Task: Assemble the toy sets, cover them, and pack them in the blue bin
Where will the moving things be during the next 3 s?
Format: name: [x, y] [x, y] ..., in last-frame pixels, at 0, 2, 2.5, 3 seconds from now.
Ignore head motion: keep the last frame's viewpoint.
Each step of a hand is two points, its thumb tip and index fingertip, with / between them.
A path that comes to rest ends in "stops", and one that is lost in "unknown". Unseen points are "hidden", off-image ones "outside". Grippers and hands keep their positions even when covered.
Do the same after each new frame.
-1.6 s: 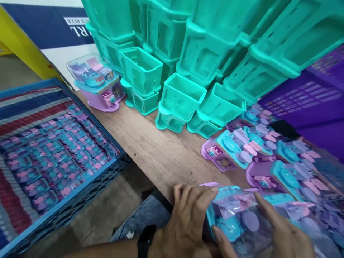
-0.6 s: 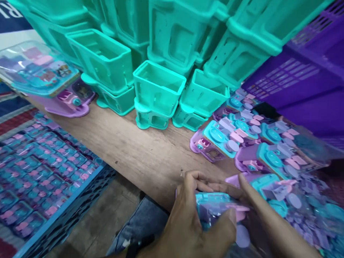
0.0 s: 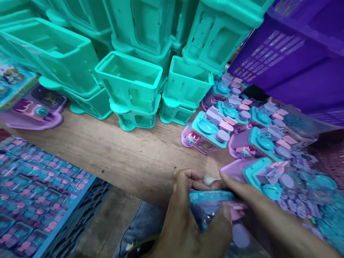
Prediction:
purple and teal toy set: [218, 214] hidden hidden [43, 123]
clear plastic cover: [228, 224] hidden hidden [28, 100]
clear plastic cover: hidden hidden [306, 199] [305, 222]
right hand: [218, 175]/[210, 190] [323, 212]/[298, 188] [287, 195]/[273, 182] [343, 257]/[315, 236]

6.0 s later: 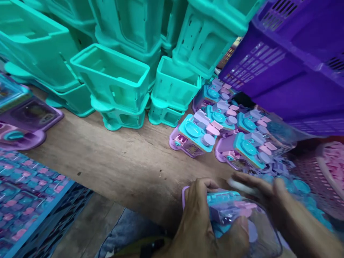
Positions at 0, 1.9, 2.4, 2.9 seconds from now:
purple and teal toy set: [226, 213] [124, 209] [3, 138] [54, 142]
purple and teal toy set: [243, 152] [243, 152] [243, 152] [234, 199]
clear plastic cover: [245, 226] [110, 221] outside [28, 122]
clear plastic cover: hidden hidden [295, 178] [310, 190]
left hand: [243, 226]/[218, 192] [116, 213]/[117, 163] [85, 139]/outside [202, 202]/[197, 165]
right hand: [263, 193]/[235, 179] [171, 189]/[167, 170] [248, 173]/[238, 165] [257, 213]/[253, 178]

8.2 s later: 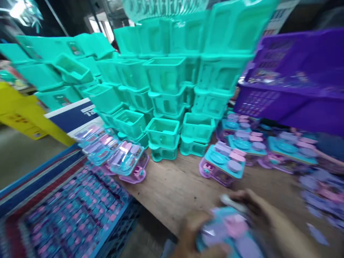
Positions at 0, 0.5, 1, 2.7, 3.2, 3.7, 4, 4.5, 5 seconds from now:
purple and teal toy set: [228, 235] [185, 201] [151, 175] stops
purple and teal toy set: [223, 163] [227, 175] [274, 255] [284, 254] outside outside outside outside outside
clear plastic cover: [228, 229] [184, 196] [149, 170] stops

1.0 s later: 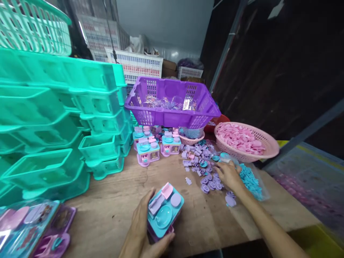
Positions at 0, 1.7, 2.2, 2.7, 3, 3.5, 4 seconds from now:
purple and teal toy set: [164, 211] [156, 207] [161, 206] [169, 210] [169, 210] [168, 212] [171, 215]
clear plastic cover: hidden hidden [163, 204] [170, 209] [171, 209] [170, 211] [174, 213]
left hand: [163, 224]/[151, 190] [151, 234]/[144, 194] [161, 204]/[154, 193] [165, 208]/[158, 197] [167, 206]/[159, 197] [164, 203]/[159, 197] [168, 206]/[161, 198]

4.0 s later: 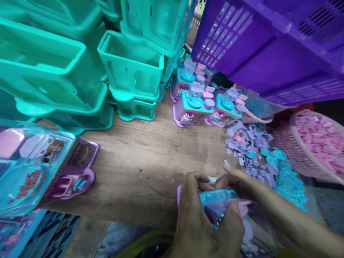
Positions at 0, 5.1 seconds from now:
purple and teal toy set: [221, 211] [111, 157]
purple and teal toy set: [193, 108] [200, 171]
clear plastic cover: [239, 224] [103, 151]
left hand: [230, 207]/[211, 185] [226, 209]/[222, 171]
right hand: [222, 171]/[218, 190] [318, 130]/[302, 150]

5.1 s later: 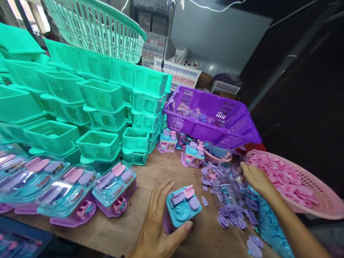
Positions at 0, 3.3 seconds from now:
purple and teal toy set: [182, 209] [184, 227]
left hand: [183, 219]/[172, 185] [185, 229]/[175, 205]
right hand: [240, 163]/[241, 178] [199, 197]/[193, 205]

